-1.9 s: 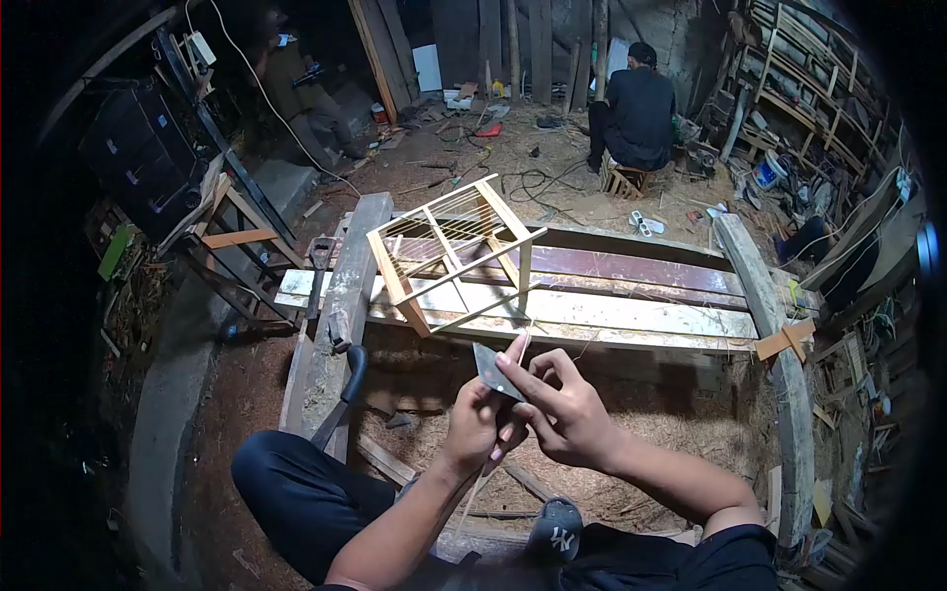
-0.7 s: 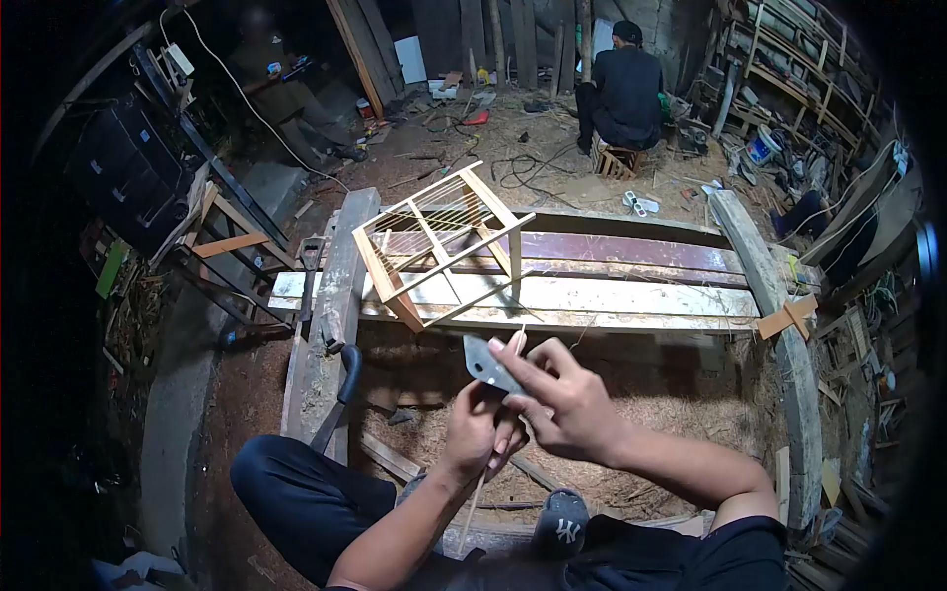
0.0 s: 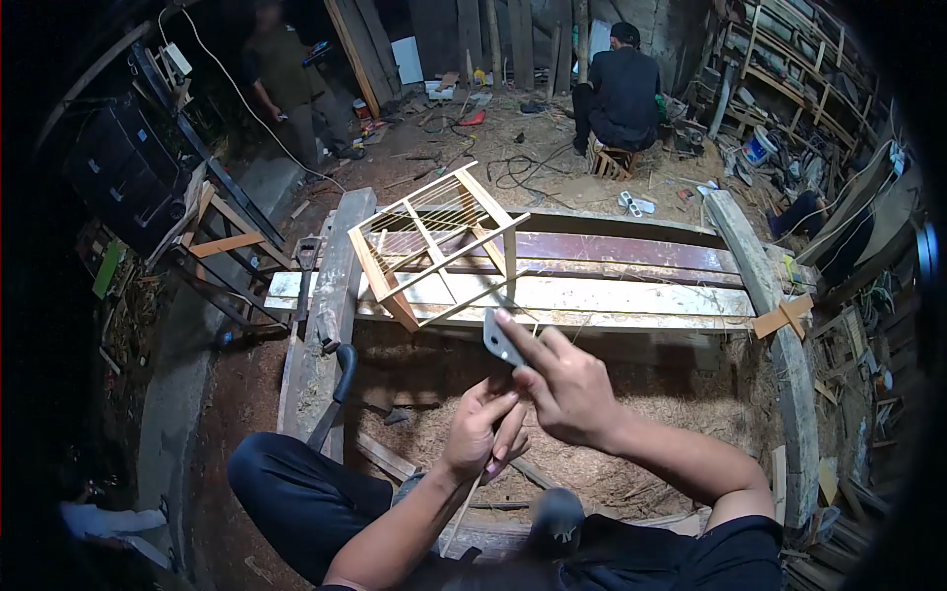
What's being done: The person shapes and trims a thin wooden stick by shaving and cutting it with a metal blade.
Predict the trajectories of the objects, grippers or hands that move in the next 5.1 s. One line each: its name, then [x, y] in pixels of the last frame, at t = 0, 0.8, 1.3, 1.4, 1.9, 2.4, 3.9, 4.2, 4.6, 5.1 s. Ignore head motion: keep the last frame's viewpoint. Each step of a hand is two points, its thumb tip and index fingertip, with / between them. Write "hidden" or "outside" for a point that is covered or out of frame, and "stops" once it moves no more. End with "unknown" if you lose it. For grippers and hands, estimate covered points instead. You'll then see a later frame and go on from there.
metal cleaver: [511, 350] [502, 373] [506, 372] [519, 345] [524, 343] [530, 338] [527, 381] [562, 401] [578, 426] [571, 414]
thin wooden stick: [494, 437] [492, 435] [494, 432] [496, 434] [499, 435] [500, 439] [513, 460] [522, 468] [502, 457] [502, 453]
left hand: [510, 388]/[533, 386] [506, 386]/[528, 380] [506, 387]/[531, 368] [509, 382]/[534, 356] [518, 388]/[544, 376] [520, 389]/[542, 383] [523, 407]/[537, 375] [533, 414]/[548, 403] [507, 410]/[523, 405] [508, 412]/[515, 393]
right hand: [516, 376]/[502, 314] [510, 397]/[492, 339] [522, 395]/[501, 337] [532, 369]/[519, 310] [529, 370]/[518, 311] [529, 359]/[522, 300] [534, 401]/[522, 353] [556, 418]/[557, 386] [592, 396]/[564, 410] [590, 420]/[557, 445]

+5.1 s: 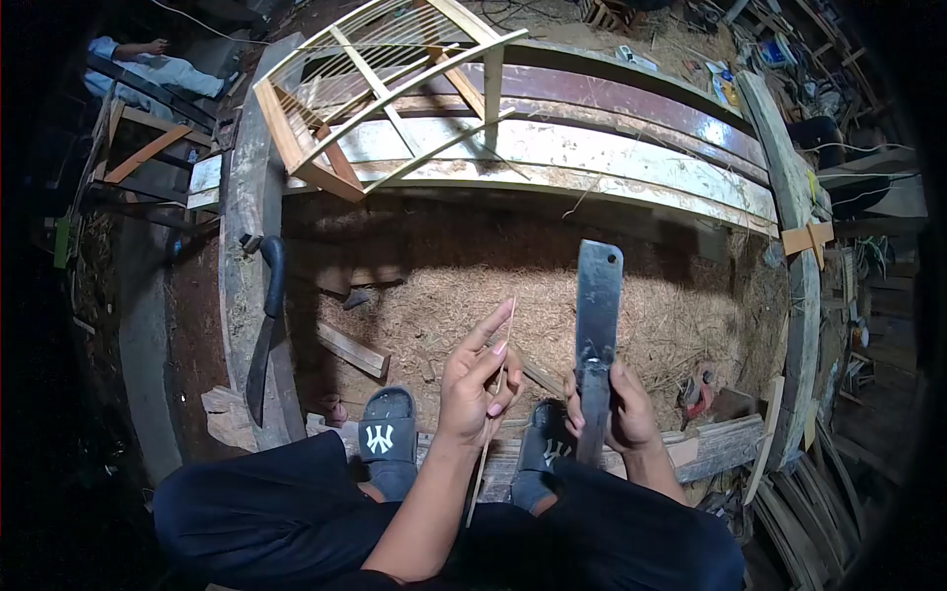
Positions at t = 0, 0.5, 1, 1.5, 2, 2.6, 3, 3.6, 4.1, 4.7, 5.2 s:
metal cleaver: [595, 343] [538, 337] [527, 357] [542, 340] [541, 340] [528, 363] [531, 368] [551, 339] [549, 344] [550, 351] [538, 365]
thin wooden stick: [494, 406] [514, 421] [517, 428] [526, 429] [525, 429] [520, 434] [521, 439] [527, 436] stops
left hand: [502, 343]/[508, 304] [532, 373]/[535, 324] [540, 372]/[538, 330] [549, 371]/[559, 374] [543, 374]/[544, 408] [539, 371]/[553, 382] [543, 379]/[560, 395] [545, 373]/[563, 389] [555, 382]/[573, 382] [552, 383]/[551, 430] [543, 385]/[562, 404]
right hand: [622, 356]/[571, 388] [551, 379]/[549, 337] [552, 387]/[550, 347] [562, 373]/[567, 332] [553, 384]/[557, 342] [554, 391]/[556, 352] [558, 389]/[563, 348] [562, 383]/[567, 343] [567, 379]/[575, 337] [565, 390]/[571, 350] [558, 399]/[560, 357]

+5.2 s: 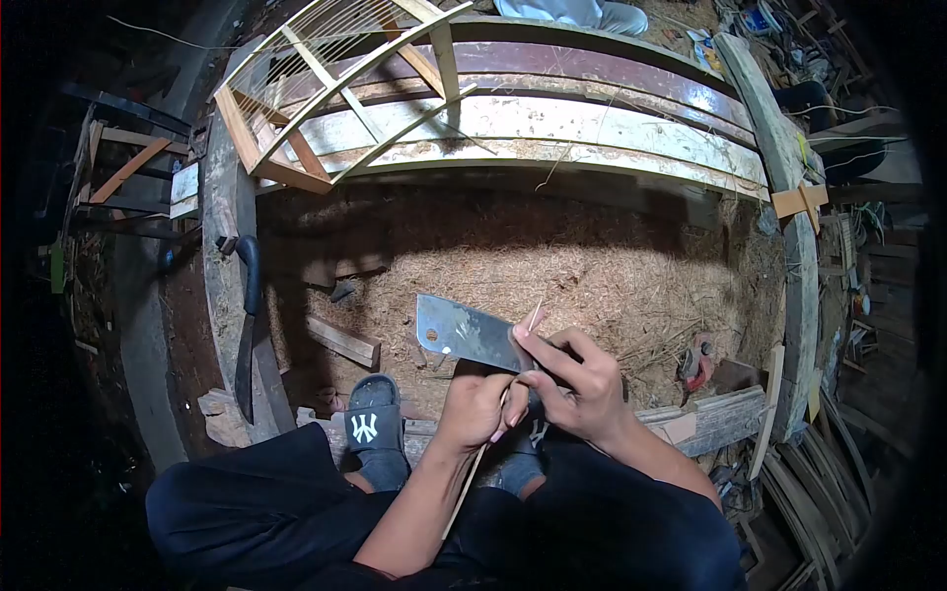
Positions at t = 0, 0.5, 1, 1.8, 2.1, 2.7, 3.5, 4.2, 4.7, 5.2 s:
metal cleaver: [497, 343] [524, 312] [513, 332] [516, 332] [526, 320] [511, 349] [541, 305] [519, 351] [530, 344] [532, 326]
left hand: [508, 364]/[529, 384] [523, 352]/[541, 395] [522, 362]/[532, 391] [527, 361]/[532, 390] [527, 362]/[540, 379] [524, 365]/[532, 383] [533, 354]/[549, 358] [523, 359]/[536, 366] [527, 361]/[546, 353] [529, 352]/[537, 385]
right hand: [523, 379]/[518, 334] [548, 346]/[550, 304] [540, 365]/[539, 321] [544, 365]/[543, 320] [547, 358]/[549, 313] [541, 380]/[537, 337] [558, 345]/[562, 300] [538, 371]/[568, 349] [543, 369]/[572, 346] [544, 354]/[571, 335]

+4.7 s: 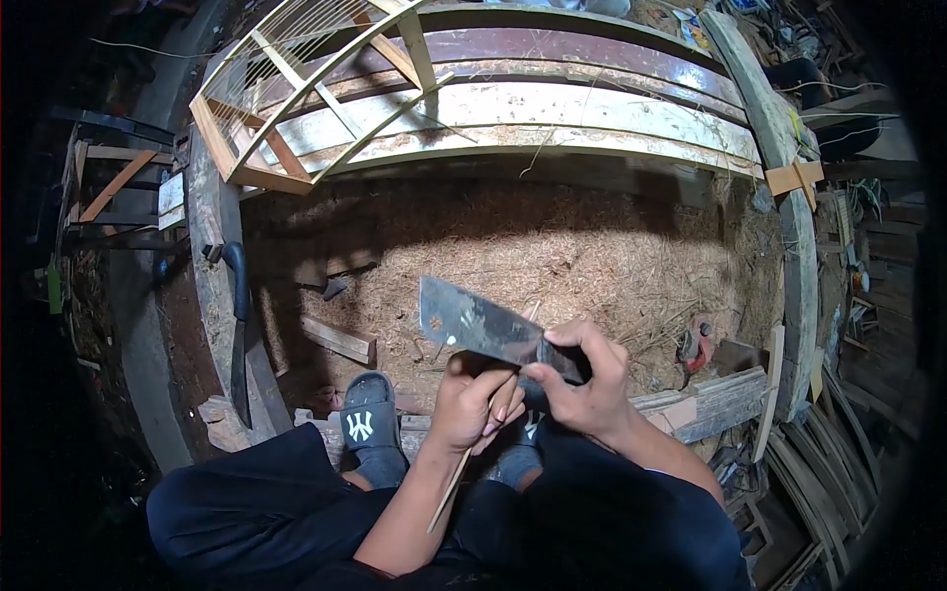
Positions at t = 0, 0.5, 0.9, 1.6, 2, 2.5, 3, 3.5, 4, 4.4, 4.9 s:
metal cleaver: [512, 338] [514, 319] [529, 299] [517, 326] [519, 329] [518, 329] [522, 319] [522, 320] [593, 262] [547, 301] [528, 324]
left hand: [510, 356]/[530, 346] [512, 346]/[522, 381] [515, 348]/[538, 354] [511, 354]/[525, 375] [513, 353]/[530, 377] [517, 359]/[543, 367] [520, 357]/[534, 386] [519, 355]/[532, 381] [525, 356]/[544, 320] [523, 354]/[547, 337] [517, 357]/[532, 380]
right hand: [527, 363]/[556, 338] [528, 347]/[555, 326] [540, 340]/[567, 320] [534, 355]/[563, 331] [538, 353]/[565, 331] [532, 361]/[564, 335] [539, 351]/[569, 326] [533, 361]/[562, 333] [596, 302]/[602, 308] [567, 345]/[587, 328] [542, 359]/[574, 338]

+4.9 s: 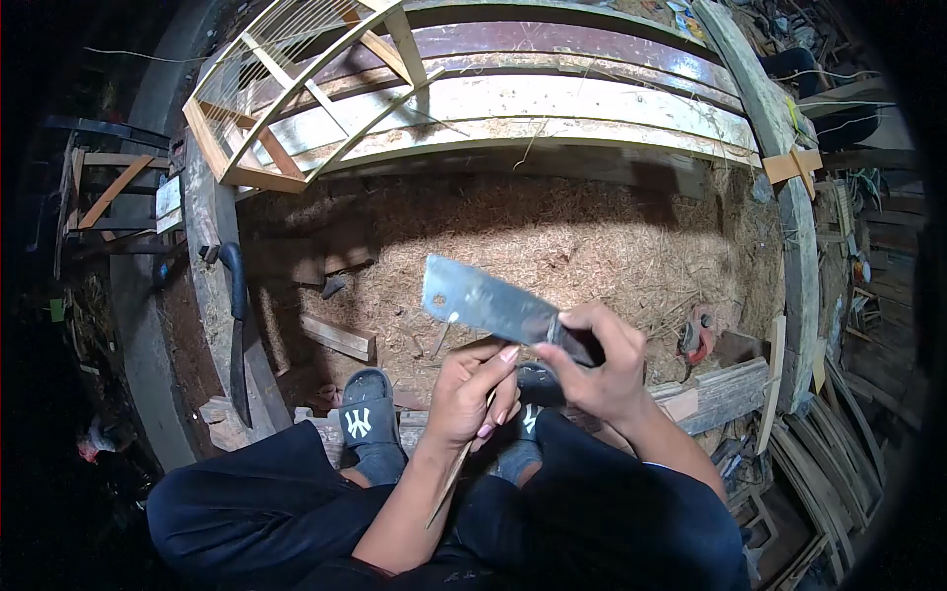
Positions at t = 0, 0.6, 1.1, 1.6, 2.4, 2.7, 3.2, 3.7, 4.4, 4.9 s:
metal cleaver: [519, 315] [515, 340] [514, 343] [521, 322] [599, 264] [567, 273] [511, 335] stops
left hand: [508, 349]/[525, 372] [518, 358]/[528, 357] [516, 362]/[531, 354] [516, 360]/[530, 365] [521, 353]/[540, 315] [520, 352]/[538, 315] [511, 357]/[522, 356] [513, 360]/[531, 346] [512, 350]/[534, 329] [521, 357]/[536, 352]
right hand: [534, 351]/[566, 329] [538, 359]/[568, 337] [537, 369]/[565, 344] [538, 360]/[567, 334] [623, 284]/[600, 308] [586, 320]/[581, 315] [530, 369]/[558, 340] stops

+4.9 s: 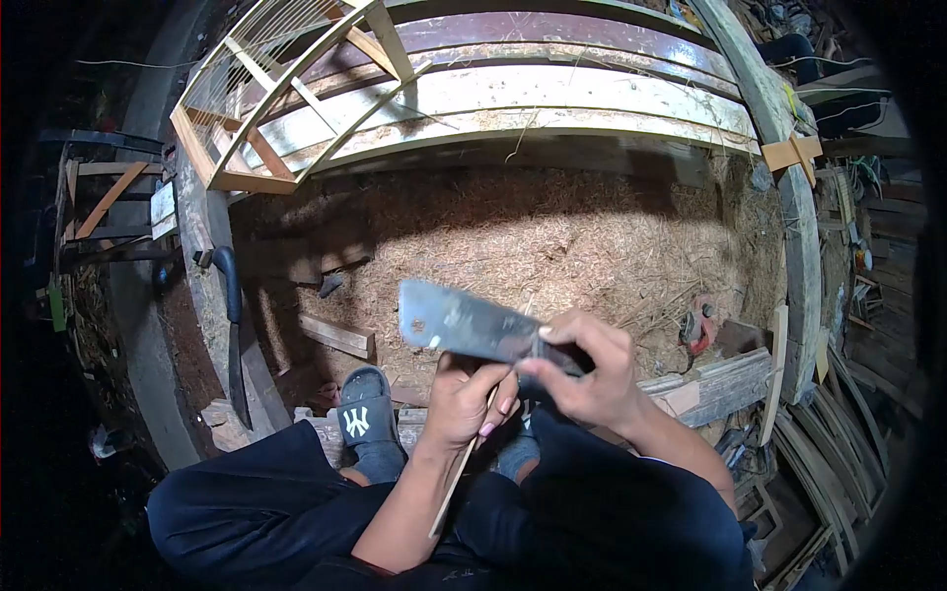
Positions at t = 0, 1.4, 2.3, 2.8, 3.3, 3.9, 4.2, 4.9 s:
metal cleaver: [500, 332] [584, 256] [625, 220] [634, 214] [554, 213] [486, 222] [434, 278] [440, 260]
thin wooden stick: [487, 412] [499, 410] [492, 296] [473, 295] [465, 293] [435, 332] [423, 343] [413, 351]
left hand: [511, 357]/[527, 351] [537, 350]/[547, 320] [507, 300]/[517, 283] [473, 305]/[502, 274] [467, 296]/[486, 264] [462, 298]/[476, 264] [451, 306]/[471, 282] [447, 336]/[466, 289]
right hand: [522, 366]/[550, 341] [553, 297]/[556, 290] [582, 242]/[578, 245] [583, 232]/[577, 226] [550, 249]/[545, 202] [503, 284]/[501, 231] [469, 325]/[455, 279] [476, 313]/[464, 262]

